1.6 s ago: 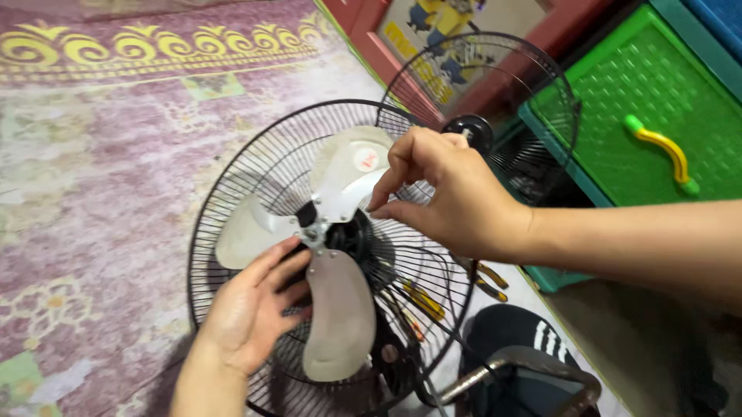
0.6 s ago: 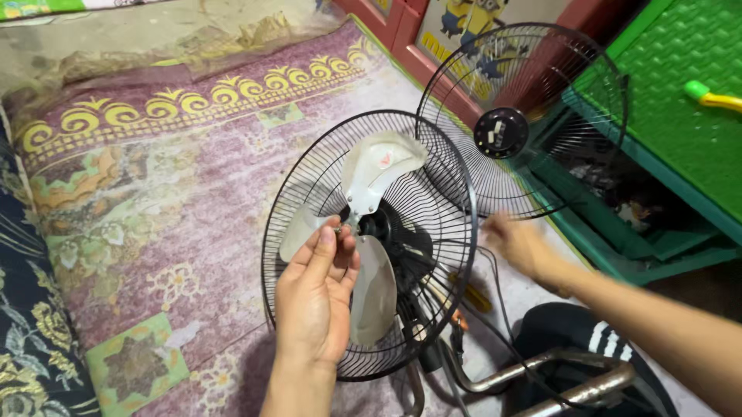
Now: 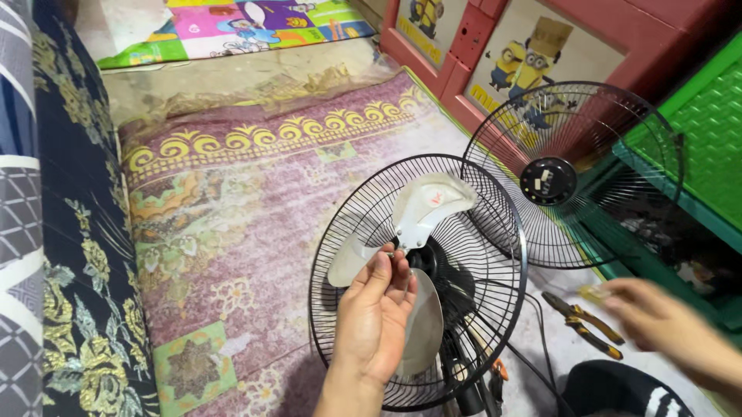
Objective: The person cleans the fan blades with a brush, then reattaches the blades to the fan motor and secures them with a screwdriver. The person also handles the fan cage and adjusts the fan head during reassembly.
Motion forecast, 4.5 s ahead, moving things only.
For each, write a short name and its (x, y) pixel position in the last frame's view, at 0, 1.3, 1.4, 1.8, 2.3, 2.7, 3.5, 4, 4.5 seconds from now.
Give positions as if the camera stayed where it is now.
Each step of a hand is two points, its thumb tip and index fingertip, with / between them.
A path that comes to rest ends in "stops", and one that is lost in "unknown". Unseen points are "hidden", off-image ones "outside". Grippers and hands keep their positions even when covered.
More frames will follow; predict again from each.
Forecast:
yellow-handled screwdriver: (589, 294) (562, 336) (561, 336) (552, 344) (518, 344) (518, 344) (530, 251) (528, 257) (514, 255)
small metal screw: (392, 254) (416, 266) (416, 267) (419, 273) (416, 264) (423, 258) (418, 230) (420, 247) (417, 253)
left hand: (379, 258)/(388, 251) (402, 268)/(416, 263) (403, 268)/(417, 264) (408, 269)/(424, 264) (408, 267)/(431, 258) (398, 262)/(422, 245) (456, 295)/(390, 267) (445, 314)/(395, 267) (427, 275)/(389, 254)
right hand: (610, 304)/(605, 297) (591, 374)/(579, 320) (592, 375)/(581, 321) (607, 379)/(578, 347) (559, 376)/(531, 348) (557, 377)/(527, 346) (565, 271)/(544, 244) (557, 277)/(535, 248) (536, 270)/(520, 245)

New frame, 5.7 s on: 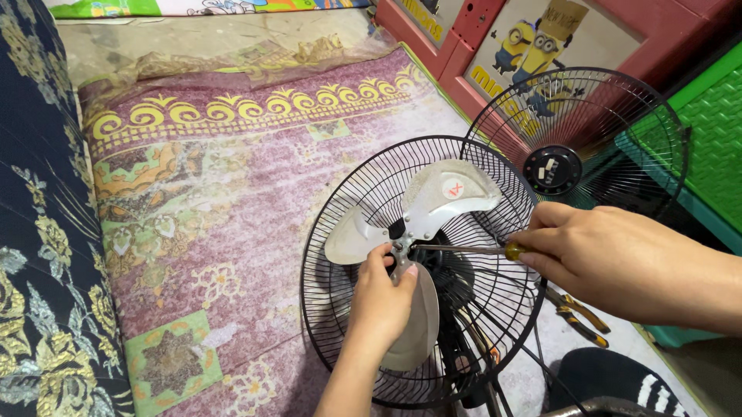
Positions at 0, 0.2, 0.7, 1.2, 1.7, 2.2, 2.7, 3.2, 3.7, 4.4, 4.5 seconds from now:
yellow-handled screwdriver: (501, 250) (496, 250) (493, 246) (490, 246) (488, 247) (493, 250) (489, 246) (492, 246) (490, 246) (546, 203) (565, 201)
left hand: (413, 268)/(386, 244) (412, 271)/(385, 246) (411, 281)/(387, 246) (408, 284)/(388, 246) (405, 272)/(386, 246) (383, 258)/(376, 245) (375, 259)/(367, 247) (376, 252)/(368, 250) (401, 257)/(394, 233) (374, 258)/(365, 244) (377, 253)/(366, 238)
right hand: (516, 264)/(511, 245) (514, 262)/(509, 243) (508, 257)/(506, 244) (505, 257)/(504, 245) (509, 257)/(501, 246) (504, 263)/(500, 251) (502, 260)/(502, 251) (501, 260)/(504, 251) (502, 263)/(505, 252) (556, 238)/(557, 198) (555, 242)/(562, 213)

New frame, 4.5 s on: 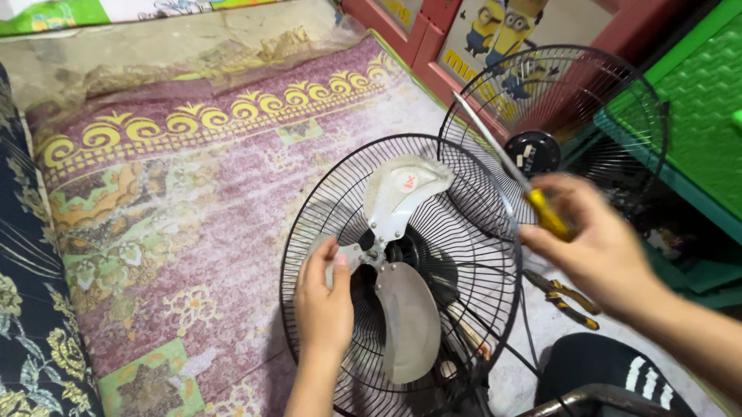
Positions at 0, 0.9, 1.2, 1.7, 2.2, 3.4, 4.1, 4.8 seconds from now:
black electric fan with rear cage: (408, 266) (402, 275) (405, 273) (373, 256) (299, 281) (419, 254) (375, 291) (346, 260)
silver three-blade fan propeller: (374, 255) (369, 258) (367, 256) (311, 262) (276, 314) (331, 148) (333, 254) (277, 246)
yellow-handled screwdriver: (527, 191) (470, 286) stops
left hand: (344, 257)/(333, 241) (362, 255)/(354, 241) (359, 252)/(349, 238) (288, 247)/(303, 227) (258, 276)/(287, 239) (326, 182)/(295, 123) (321, 249)/(311, 213) (287, 264)/(289, 233)
right hand: (524, 230)/(530, 196) (452, 260)/(421, 286) (446, 247)/(408, 277) (434, 195)/(418, 213) (369, 194)/(407, 149) (501, 174)/(433, 184) (420, 284)/(380, 291) (423, 303)/(394, 266)

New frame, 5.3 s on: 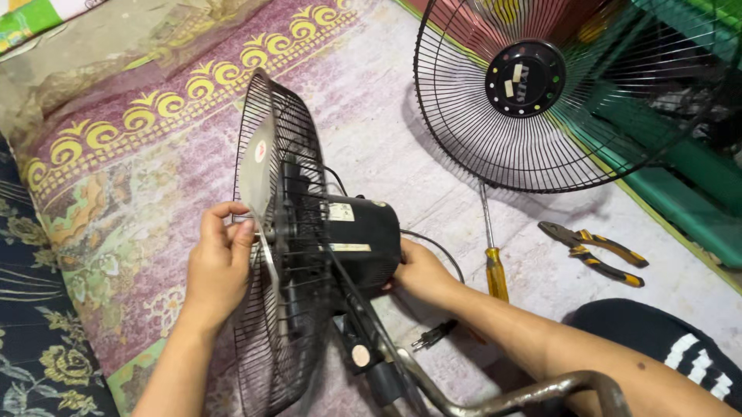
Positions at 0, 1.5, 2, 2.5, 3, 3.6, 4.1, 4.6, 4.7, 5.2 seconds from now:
black electric fan with rear cage: (315, 246) (300, 232) (278, 245) (291, 241) (309, 237) (308, 234) (292, 244) stops
silver three-blade fan propeller: (257, 226) (250, 222) (223, 235) (241, 229) (257, 229) (252, 231) (232, 240) (246, 238) (243, 239) (235, 242)
left hand: (249, 228)/(239, 213) (234, 235)/(239, 232) (215, 241)/(207, 225) (231, 236)/(220, 216) (260, 251)/(243, 222) (237, 242)/(230, 219) (244, 287)/(230, 232) (285, 259)/(240, 239) (278, 264)/(223, 233) (269, 274)/(245, 225)
right hand: (375, 264)/(369, 251) (459, 219)/(451, 210) (347, 165)/(334, 145) (200, 266)/(187, 246) (203, 216)/(199, 212) (248, 235)/(242, 237) (270, 225)/(261, 222) (244, 182)/(238, 182) (240, 176)/(237, 176) (200, 179)/(197, 176)

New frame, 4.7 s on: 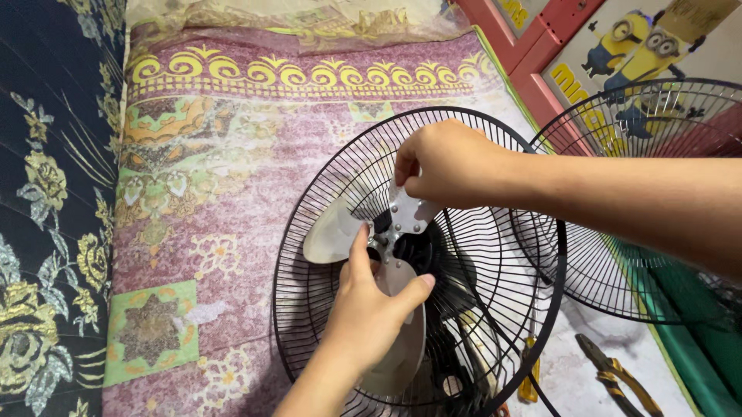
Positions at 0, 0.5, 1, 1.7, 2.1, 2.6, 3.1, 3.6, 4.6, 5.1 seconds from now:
black electric fan with rear cage: (420, 262) (420, 262) (420, 262) (420, 262) (427, 267) (439, 277) (434, 273) (436, 275) (424, 271) (426, 272)
silver three-blade fan propeller: (387, 239) (387, 238) (386, 242) (381, 243) (393, 250) (401, 258) (393, 255) (390, 253) stops
left hand: (431, 277)/(359, 224) (419, 282)/(380, 227) (435, 278)/(371, 229) (433, 272)/(372, 235) (425, 271)/(392, 240) (380, 260)/(386, 256) (371, 246)/(391, 243) (380, 251)/(391, 242) (373, 245)/(392, 235) (373, 244)/(391, 234)
right hand: (419, 187)/(406, 185) (397, 173)/(391, 169) (416, 244)/(408, 242) (410, 249)/(406, 243) (442, 206)/(439, 198) (415, 187)/(408, 183) (375, 131)/(371, 118) (365, 151)/(368, 152) (406, 253)/(409, 243) (404, 253)/(408, 243)

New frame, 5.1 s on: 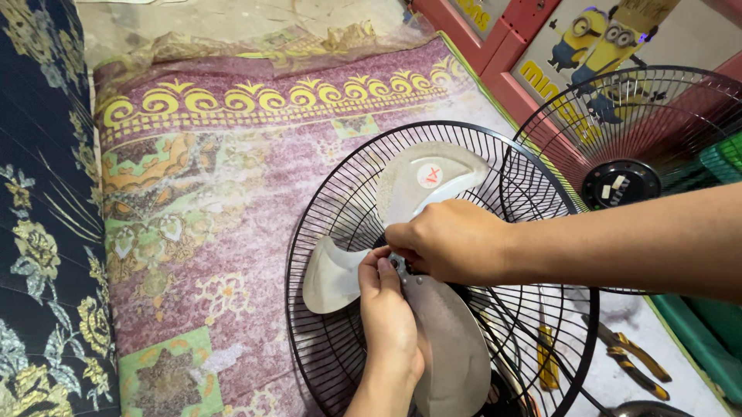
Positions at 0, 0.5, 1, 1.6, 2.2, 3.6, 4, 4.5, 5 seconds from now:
black electric fan with rear cage: (438, 283) (438, 283) (438, 283) (438, 283) (438, 283) (434, 286) (424, 278) (363, 256) (415, 249)
silver three-blade fan propeller: (398, 262) (397, 261) (397, 263) (398, 264) (396, 262) (401, 261) (384, 254) (317, 294) (330, 241)
left hand: (381, 261)/(396, 248) (383, 262)/(396, 247) (382, 264)/(393, 248) (383, 264)/(393, 248) (381, 261)/(394, 247) (388, 263)/(394, 260) (367, 247)/(378, 247) (291, 233)/(310, 219) (306, 235)/(323, 225)
right hand: (414, 265)/(416, 255) (414, 270)/(402, 245) (414, 262)/(399, 250) (414, 274)/(394, 257) (415, 268)/(412, 254) (453, 295)/(440, 331) (464, 282)/(447, 306) (450, 268)/(501, 211) (482, 259)/(452, 307)

